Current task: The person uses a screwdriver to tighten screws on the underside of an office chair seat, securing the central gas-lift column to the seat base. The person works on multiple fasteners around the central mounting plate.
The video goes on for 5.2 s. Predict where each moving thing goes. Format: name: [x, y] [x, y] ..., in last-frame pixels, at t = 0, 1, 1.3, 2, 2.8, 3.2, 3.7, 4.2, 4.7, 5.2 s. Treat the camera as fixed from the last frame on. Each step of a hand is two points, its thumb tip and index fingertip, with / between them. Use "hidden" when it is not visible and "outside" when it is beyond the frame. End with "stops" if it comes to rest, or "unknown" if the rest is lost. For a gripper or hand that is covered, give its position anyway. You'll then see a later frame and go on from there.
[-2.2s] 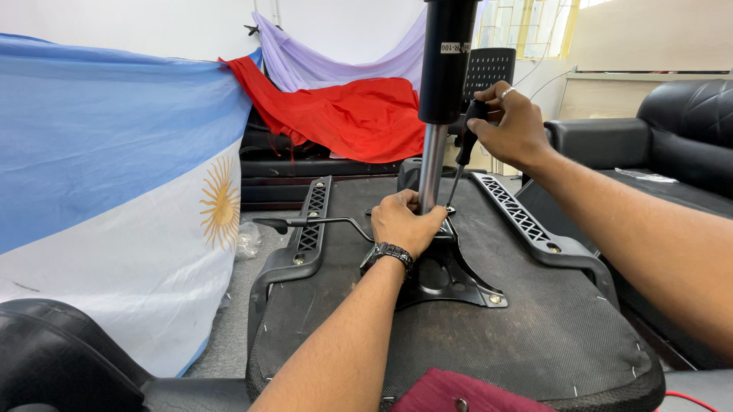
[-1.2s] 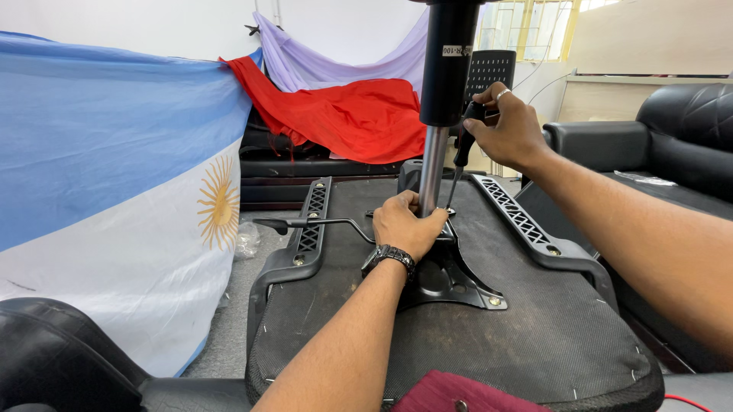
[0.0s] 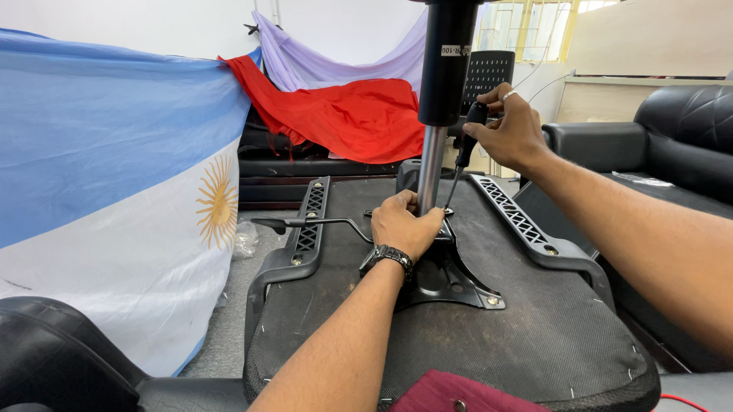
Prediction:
left hand: [438, 209]/[425, 207] [436, 209]/[425, 206] [437, 209]/[426, 206] [446, 202]/[427, 207] [471, 104]/[428, 106] [467, 102]/[434, 107] [467, 102]/[433, 105] [464, 103]/[429, 105] [460, 171]/[430, 159] [456, 182]/[435, 191]

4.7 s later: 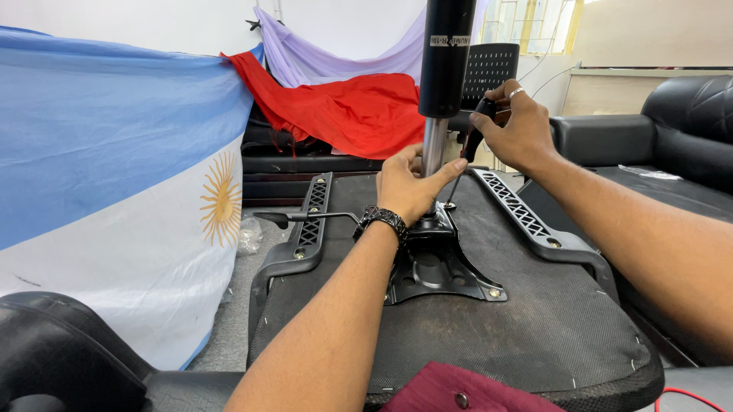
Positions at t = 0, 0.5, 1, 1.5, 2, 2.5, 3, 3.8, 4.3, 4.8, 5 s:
left hand: [462, 165]/[432, 154] [458, 177]/[438, 185] [459, 177]/[438, 191] [456, 176]/[439, 190] [454, 174]/[437, 189] [449, 188]/[436, 185] [438, 204]/[427, 189] stops

